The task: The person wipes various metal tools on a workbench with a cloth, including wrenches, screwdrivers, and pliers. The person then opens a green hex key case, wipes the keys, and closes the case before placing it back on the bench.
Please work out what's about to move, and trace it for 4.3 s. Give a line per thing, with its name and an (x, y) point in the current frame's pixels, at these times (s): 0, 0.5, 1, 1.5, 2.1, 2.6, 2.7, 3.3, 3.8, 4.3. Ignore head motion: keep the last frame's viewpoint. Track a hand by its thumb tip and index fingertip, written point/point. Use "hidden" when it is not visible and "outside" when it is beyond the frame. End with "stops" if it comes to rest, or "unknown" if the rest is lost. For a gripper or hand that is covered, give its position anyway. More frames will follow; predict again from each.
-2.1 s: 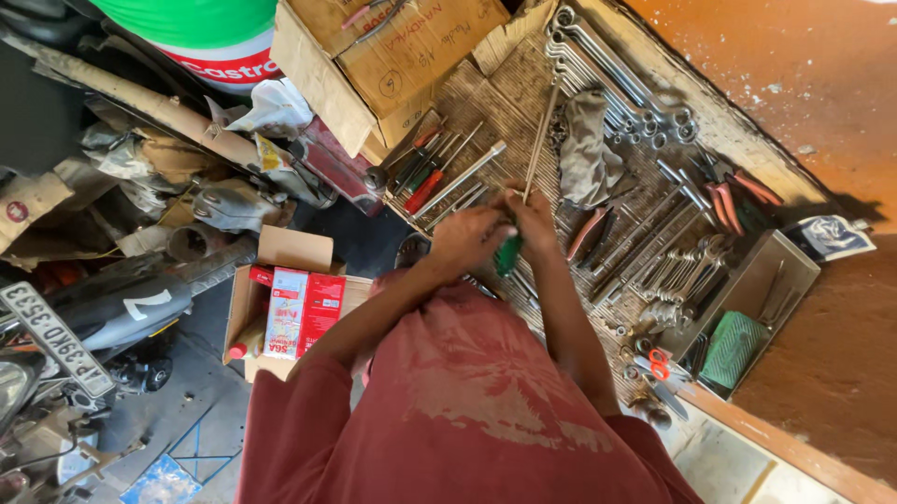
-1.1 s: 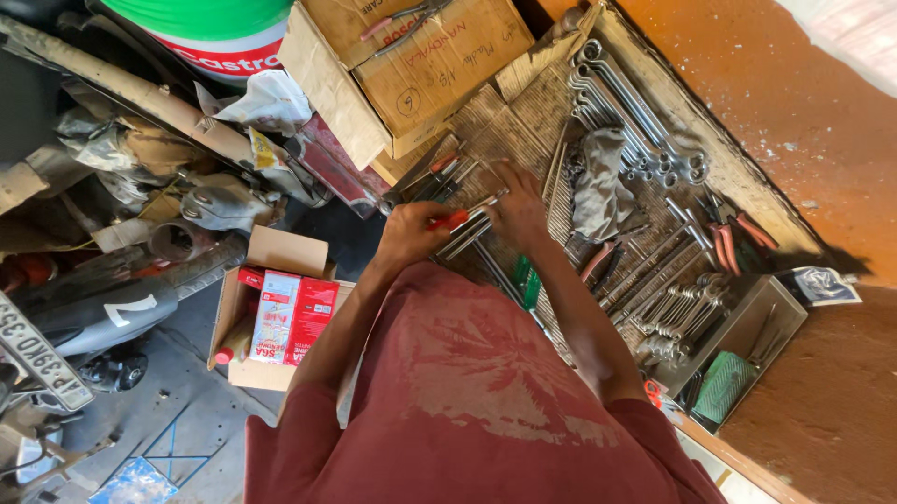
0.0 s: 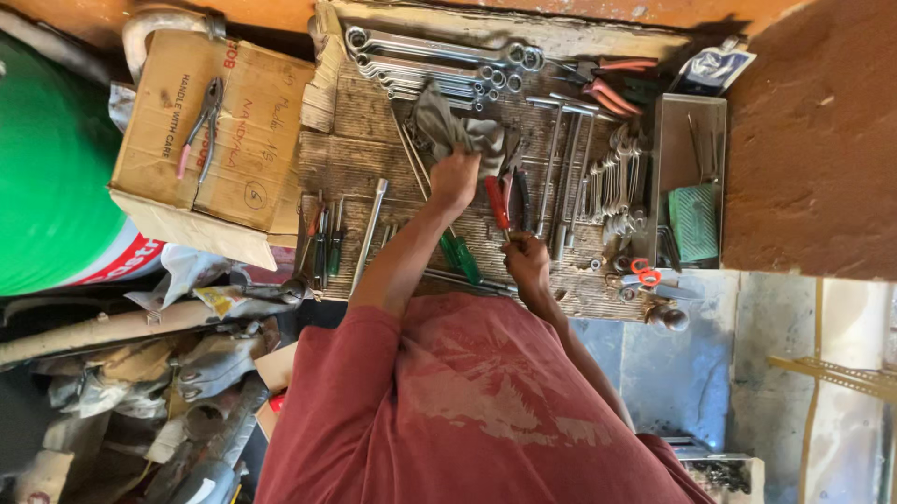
red-handled screwdriver: (505, 227) (481, 205) (487, 216) (492, 225) stops
grey patterned cloth: (455, 129) (509, 163) (509, 163) (509, 163) (509, 163) (509, 163) (509, 163) (509, 163) (509, 163) (483, 151)
steel socket extension bar: (370, 235) (375, 215) (480, 207) (486, 252) stops
T-handle socket wrench: hidden hidden hidden hidden (438, 142) (634, 133) (602, 137) (566, 173) (586, 171) (586, 172)
T-handle socket wrench: hidden hidden hidden hidden (435, 161) (449, 162) (448, 165) (410, 194) (568, 165) (565, 174)
left hand: (480, 166)/(492, 144) (372, 231)/(370, 226) (398, 257)/(384, 242) (383, 241)/(369, 232) (458, 230)/(478, 212) (460, 214)/(471, 187) (456, 222)/(466, 197) (429, 234)/(439, 215) (557, 189)/(562, 179) (464, 158)/(465, 150)
right hand: (502, 237)/(501, 230) (454, 225)/(453, 219) (483, 209)/(481, 193) (406, 262)/(406, 248) (450, 174)/(448, 151) (619, 140)/(617, 133) (598, 143)/(593, 149) (552, 156)/(564, 161) (545, 224)/(538, 235) (576, 199)/(585, 196)

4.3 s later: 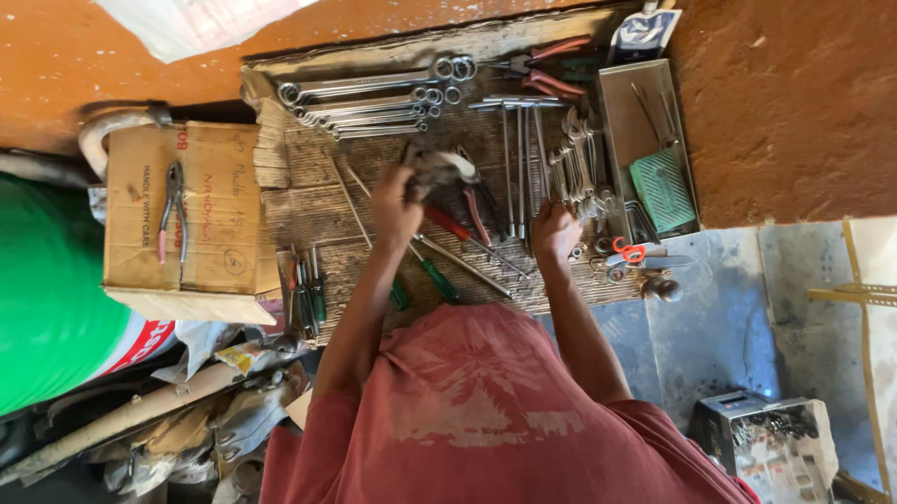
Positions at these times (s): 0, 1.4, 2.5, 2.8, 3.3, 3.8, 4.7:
shorter green-handled screwdriver: (366, 235) (366, 235) (306, 249) (336, 199) (334, 233) (323, 244) (323, 244)
longer green-handled screwdriver: (412, 249) (412, 249) (412, 249) (412, 249) (412, 249) (359, 199) (358, 221)
grey patterned cloth: (435, 171) (464, 306) stops
pink and black handled pliers: (479, 203) (476, 179) (451, 207) stops
left hand: (421, 179)/(419, 172) (460, 289)/(450, 271) (322, 248)/(280, 230) (336, 241)/(322, 239) (347, 305)/(336, 297) (382, 260)/(357, 251) (389, 281)/(372, 256)
right hand: (544, 191)/(553, 185) (462, 189)/(478, 170) (374, 264)/(357, 228) (322, 230)/(329, 241) (369, 229)/(368, 208) (361, 193)/(350, 180) (336, 196)/(344, 199)

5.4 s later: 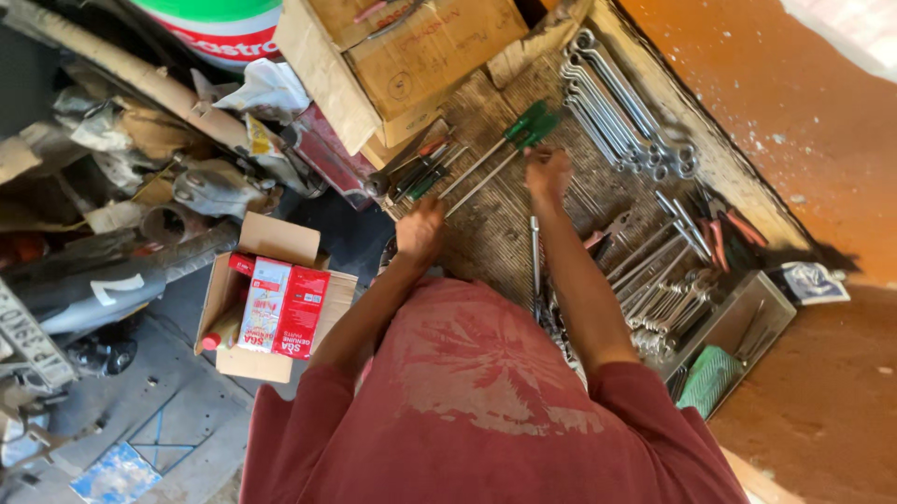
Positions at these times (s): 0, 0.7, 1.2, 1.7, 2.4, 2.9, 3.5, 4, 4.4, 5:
red-handled screwdriver: hidden (551, 241) (538, 172) (522, 172) stops
grey patterned cloth: (558, 322) (558, 322) (558, 322) (558, 322) (558, 322) (558, 315) outside (532, 330) (496, 266) (486, 254)
steel socket extension bar: (535, 259) (535, 259) (535, 259) (535, 259) (624, 188) (552, 226) (571, 228) stops
pliers with one pink grip: (385, 13) (385, 13) (385, 13) (385, 13) (385, 13) (385, 13) (385, 13) (385, 13) (408, 1) (557, 152)
left hand: (440, 215)/(446, 203) (427, 203)/(427, 204) (471, 231)/(460, 223) (457, 229)/(458, 221) (548, 220)/(557, 199) (533, 251)/(528, 260) (531, 257)/(532, 241) (455, 93)/(446, 68) (399, 29)/outside (529, 189)/(546, 176)
right hand: (520, 135)/(535, 134) (547, 236)/(557, 232) (556, 126)/(555, 130) (543, 190)/(559, 191) (620, 180)/(620, 173) (558, 311)/(567, 307) outside (559, 330)/(549, 308) (479, 272)/(516, 258) (560, 219)/(592, 196)

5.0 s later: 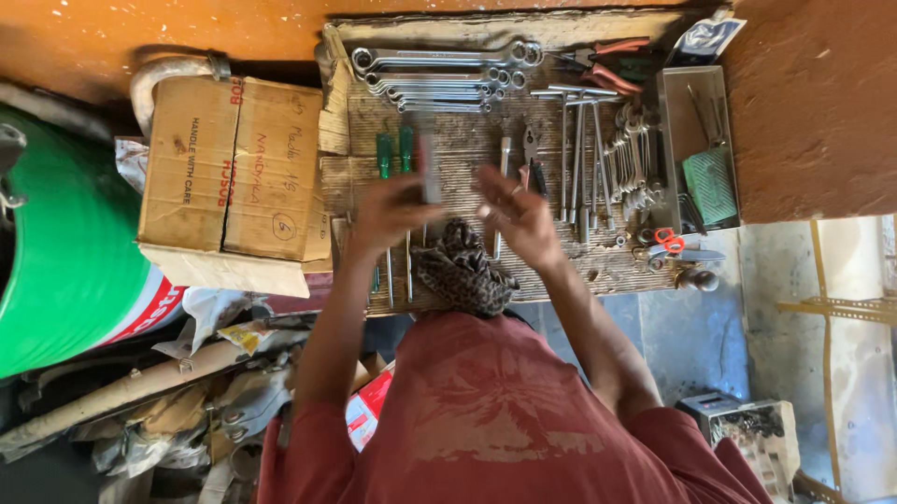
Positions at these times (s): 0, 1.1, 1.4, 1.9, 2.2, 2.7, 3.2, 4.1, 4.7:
grey patterned cloth: (462, 270) (462, 270) (467, 265) (469, 272) (467, 274) (477, 277) (530, 289) (505, 343) (730, 356)
pliers with one pink grip: (428, 168) (529, 167) stops
left hand: (438, 211)/(440, 187) (448, 330)/(437, 287) (461, 287)/(462, 252) (461, 292)/(460, 275) (452, 280)/(441, 267) (444, 268)/(446, 275) (515, 315)/(529, 284) (467, 345)/(482, 303) (717, 327)/(706, 326)
right hand: (480, 207)/(484, 165) (507, 173)/(540, 175) (479, 217)/(496, 204) (487, 207)/(494, 186) (463, 235)/(478, 219) (477, 282)/(480, 262) (555, 340)/(554, 274) (517, 406)/(513, 353) (667, 387)/(727, 364)

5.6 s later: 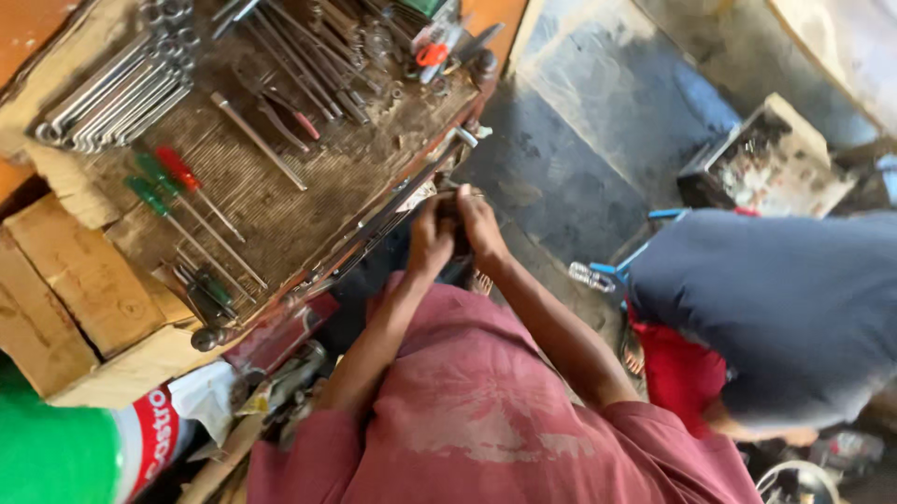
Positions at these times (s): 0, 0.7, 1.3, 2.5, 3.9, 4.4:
grey patterned cloth: (450, 213) (270, 196) (241, 178) stops
green hex key case: (423, 6) outside outside (281, 78) (331, 74) (322, 102)
loose dark hex keys: hidden hidden hidden (405, 28) (375, 40) (445, 5)
left hand: (445, 218)/(452, 194) (291, 209)/(239, 206) (354, 13)/outside (259, 77)/(281, 53) (315, 73)/(336, 53) (310, 101)/(317, 88)
right hand: (465, 183)/(447, 193) (408, 18)/outside outside (393, 25)/(386, 17) (362, 47)/(371, 37) (434, 3)/outside

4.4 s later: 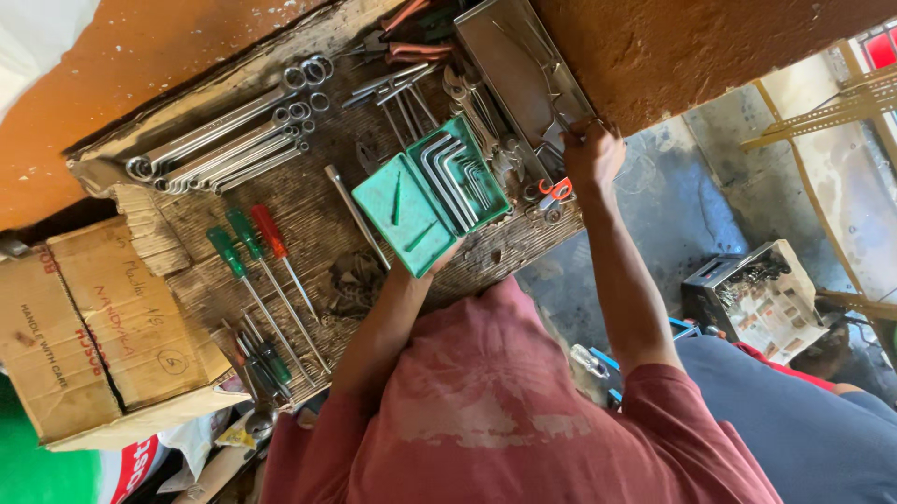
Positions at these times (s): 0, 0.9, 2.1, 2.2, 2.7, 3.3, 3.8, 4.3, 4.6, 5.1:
green hex key case: (432, 196) (444, 197) (464, 198) (473, 200) (501, 221) (504, 219) (509, 221) (500, 222) (488, 238) (485, 236)
loose dark hex keys: (572, 134) (553, 158) (538, 219) (548, 214) (594, 194) (605, 182) (612, 183) (598, 184) (586, 163) (572, 140)
left hand: (419, 192)/(433, 184) (420, 190)/(444, 183) (421, 195)/(475, 182) (414, 189)/(474, 175) (488, 203)/(476, 163) (485, 193)/(466, 170) (487, 200)/(469, 176) (478, 200)/(458, 179) (468, 209)/(460, 197) (458, 209)/(454, 204)
right hand: (564, 131)/(574, 125) (542, 178)/(554, 173) (510, 210)/(526, 192) (512, 213)/(514, 203) (544, 205)/(552, 193) (554, 195)/(558, 174) (556, 197)/(561, 178) (551, 198)/(554, 185) (525, 208)/(517, 205) (570, 149)/(571, 144)

